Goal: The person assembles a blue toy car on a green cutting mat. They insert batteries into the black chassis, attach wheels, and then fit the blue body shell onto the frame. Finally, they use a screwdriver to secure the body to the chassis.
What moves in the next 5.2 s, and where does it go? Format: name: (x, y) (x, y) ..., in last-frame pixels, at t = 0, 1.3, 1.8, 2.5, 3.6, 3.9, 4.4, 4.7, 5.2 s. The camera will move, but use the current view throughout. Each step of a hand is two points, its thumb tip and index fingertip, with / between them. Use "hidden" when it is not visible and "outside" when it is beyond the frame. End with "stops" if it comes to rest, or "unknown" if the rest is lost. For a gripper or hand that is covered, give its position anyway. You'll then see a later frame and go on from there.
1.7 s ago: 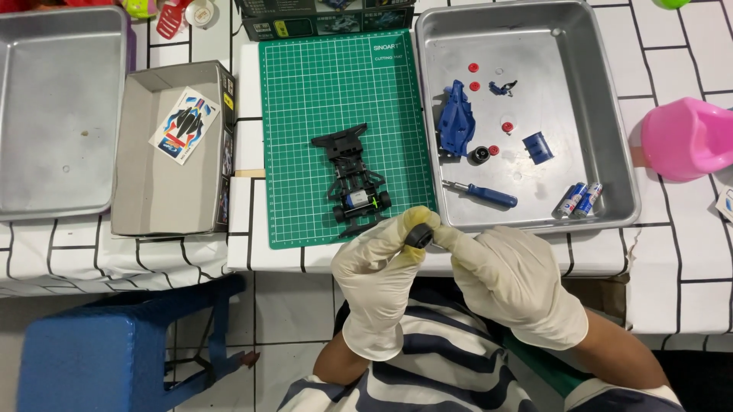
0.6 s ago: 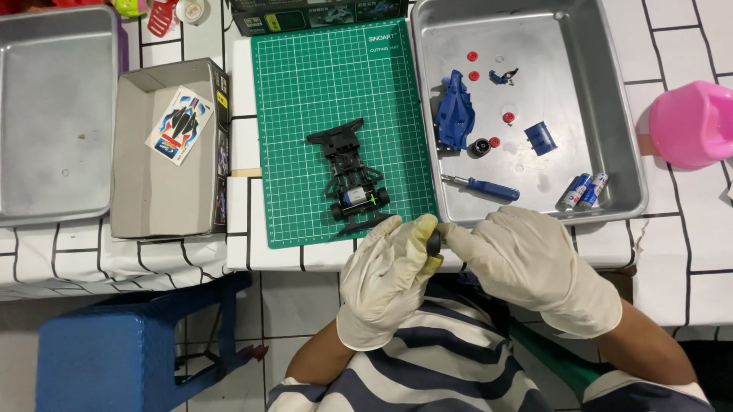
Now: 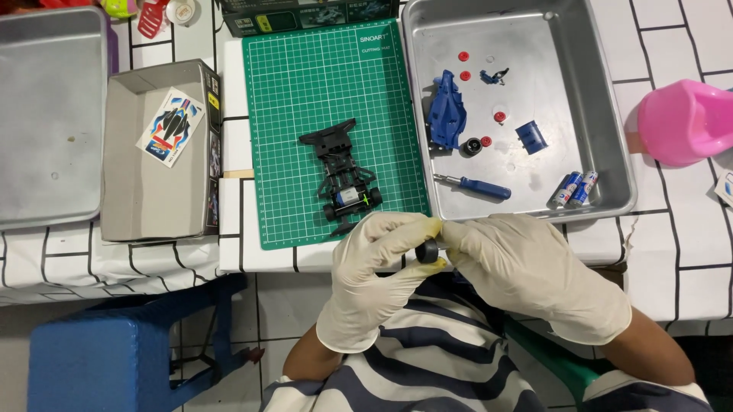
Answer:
black toy car chassis: (340, 175) (340, 175) (340, 175) (340, 175) (342, 173) (349, 215) (361, 227) (374, 222) (400, 207)
black toy wheel: (427, 252) (420, 256) (418, 244) (418, 220) (455, 166) (436, 183) (444, 199) (428, 201) (450, 169)
thin metal axle: (441, 248) (383, 263) (393, 224) (405, 176) (417, 174) (396, 191) (407, 205) (405, 203) (437, 181)
left hand: (442, 250)/(434, 233) (436, 250)/(428, 214) (428, 246)/(416, 212) (426, 222)/(409, 195) (362, 185)/(335, 145) (388, 229)/(365, 193) (372, 229)/(364, 208) (352, 215)/(335, 220) (400, 212)/(390, 186)
right hand: (455, 236)/(445, 204) (460, 251)/(431, 242) (450, 242)/(424, 227) (413, 226)/(403, 192) (449, 178)/(449, 149) (423, 189)/(426, 159) (440, 194)/(435, 173) (423, 202)/(427, 174) (442, 176)/(460, 163)

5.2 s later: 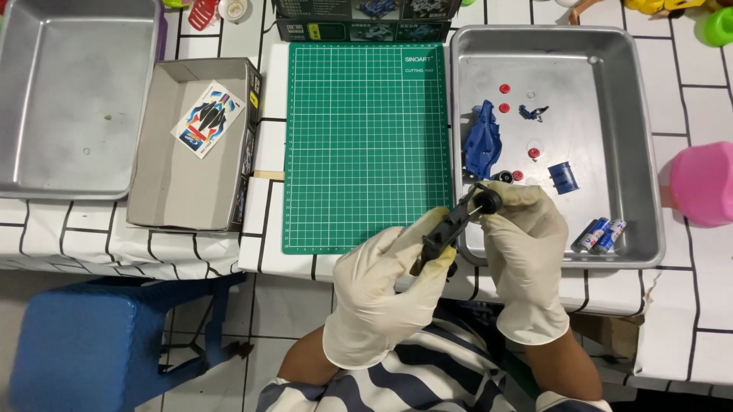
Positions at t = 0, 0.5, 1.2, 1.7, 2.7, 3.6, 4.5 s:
black toy car chassis: (442, 237) (454, 241) (530, 215) (659, 198) (538, 210) (451, 228) (449, 232)
black toy wheel: (488, 201) (484, 216) (600, 194) outside (605, 189) (486, 216) (485, 213)
black toy wheel: (503, 177) (503, 177) (503, 177) (511, 181) (485, 199) (404, 219) (408, 227)
left hand: (442, 242)/(438, 217) (456, 243)/(453, 227) (525, 221)/(514, 182) (473, 182)/(490, 191) (484, 210)/(492, 177) (417, 228)/(405, 196) (409, 233)/(406, 214)
right hand: (479, 208)/(499, 197) (475, 224)/(494, 214) (542, 207)/(590, 194) (677, 200)/(718, 191) (540, 197)/(588, 184) (461, 227)/(490, 212) (464, 231)/(476, 212)

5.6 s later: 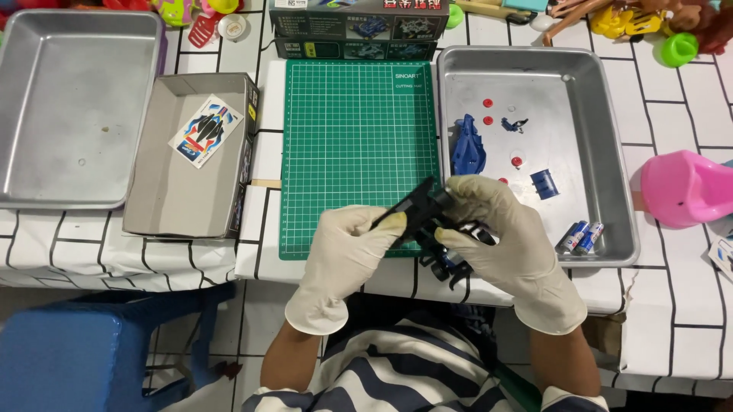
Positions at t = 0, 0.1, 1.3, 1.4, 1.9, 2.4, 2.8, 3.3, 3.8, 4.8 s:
black toy car chassis: (433, 229) (412, 212) (384, 209) (388, 206) (358, 177) (386, 184) stops
black toy wheel: (444, 199) (396, 173) hidden hidden (315, 154) (360, 164) stops
black toy wheel: hidden hidden hidden hidden (324, 210) (365, 206) stops
blue car body shell: (467, 149) (467, 149) (467, 149) (467, 149) (467, 149) (467, 149) (467, 149) (467, 149) (525, 124) (592, 134)
left hand: (398, 223)/(383, 235) (368, 202)/(339, 245) (380, 219)/(374, 201) (377, 213)/(369, 198) (302, 190)/(299, 183) (325, 190)/(329, 200) (338, 190)/(324, 183) (333, 192)/(320, 182) (366, 197)/(357, 190) (515, 136)/(507, 122)
right hand: (432, 235)/(452, 186) (424, 242)/(460, 158) (371, 225)/(371, 165) (372, 227)/(372, 161) (446, 194)/(486, 96) (552, 176)/(552, 159) (547, 177)/(546, 154) (475, 162)/(481, 136) (526, 136)/(531, 120) (603, 159)/(628, 114)

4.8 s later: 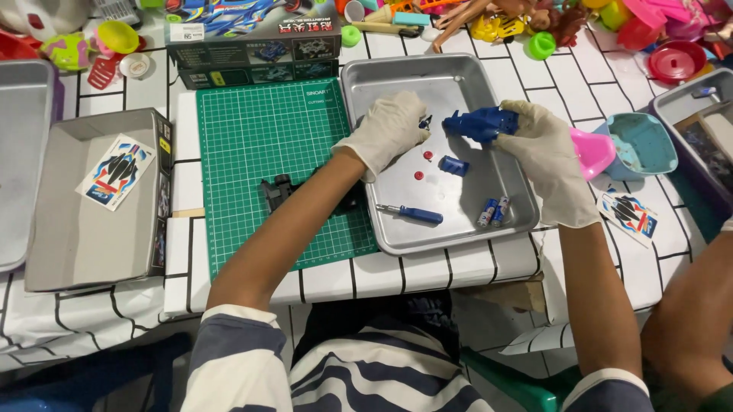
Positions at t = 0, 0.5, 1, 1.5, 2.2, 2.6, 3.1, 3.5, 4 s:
blue car body shell: (481, 124) (459, 146) (455, 140) (426, 203) (428, 230) (421, 235) (408, 221) (412, 179) (389, 184)
small blue plastic clip: hidden (424, 138) (353, 217) (358, 216) (373, 246) (366, 249) (356, 228) hidden hidden
left hand: (427, 135)/(417, 124) (428, 151)/(430, 127) (357, 228)/(359, 206) (368, 229)/(362, 203) (391, 260)/(377, 229) (373, 256)/(368, 233) (364, 250)/(359, 212) (295, 216)/(269, 179) (298, 226)/(266, 177)
right hand: (494, 143)/(505, 103) (469, 165)/(480, 129) (460, 161)/(478, 117) (436, 231)/(448, 184) (440, 245)/(455, 218) (439, 247)/(453, 228) (424, 238)/(436, 210) (433, 208)/(433, 162) (408, 204)/(404, 172)

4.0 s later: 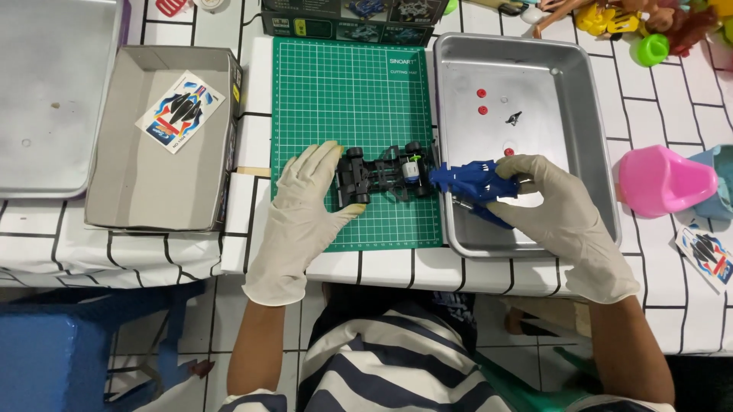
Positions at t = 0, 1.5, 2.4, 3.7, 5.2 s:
black toy car chassis: (383, 175) (370, 186) (371, 188) (410, 151) (404, 149)
black toy wheel: (354, 152) (350, 164) (346, 165) hidden hidden
black toy wheel: (362, 198) (355, 208) (352, 211) hidden hidden
blue car body shell: (476, 182) (386, 182) (379, 184) (402, 168) (399, 165)
left hand: (363, 206)/(340, 149) (365, 228)/(340, 157) (363, 235)/(324, 141) (415, 220)/(369, 102) (406, 162)/(397, 128)
right hand: (492, 208)/(495, 172) (400, 201)/(387, 157) (396, 193)/(385, 163) (408, 172)/(430, 131) (499, 134)/(510, 103)

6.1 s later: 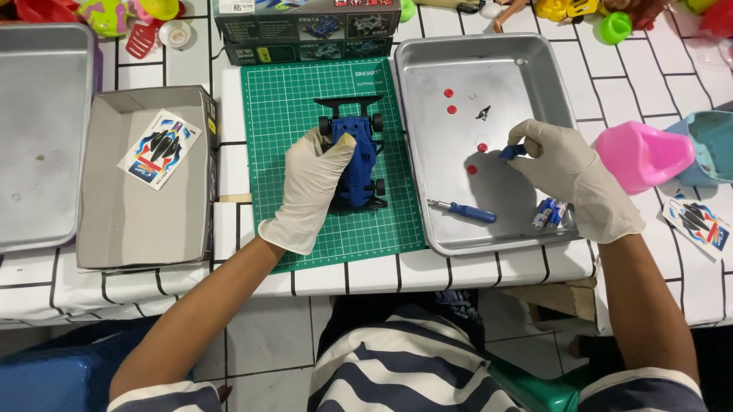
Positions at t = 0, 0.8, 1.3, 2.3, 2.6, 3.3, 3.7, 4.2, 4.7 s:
black toy car chassis: (354, 154) (356, 160) (376, 148) (399, 191) (401, 209) (405, 241) (397, 247) (396, 252) (408, 239)
blue car body shell: (356, 160) (358, 165) (377, 170) (399, 210) (403, 229) (411, 257) (407, 261) (403, 265) (411, 255)
blue rear spoiler: (512, 151) (483, 147) (395, 181) (414, 230) (422, 246) (417, 277) (411, 275) (407, 281) (415, 269)
left hand: (352, 136)/(345, 135) (366, 141)/(351, 124) (406, 175)/(377, 127) (407, 225)/(393, 169) (414, 236)/(407, 182) (407, 262)/(415, 211) (404, 272)/(409, 218) (404, 268)/(406, 235) (412, 264)/(415, 215)
right hand: (523, 161)/(510, 150) (502, 145)/(490, 132) (412, 160)/(400, 160) (432, 216)/(432, 212) (435, 245)/(432, 221) (407, 275)/(411, 208) (402, 269)/(413, 223) (400, 275)/(409, 230) (405, 259)/(426, 212)

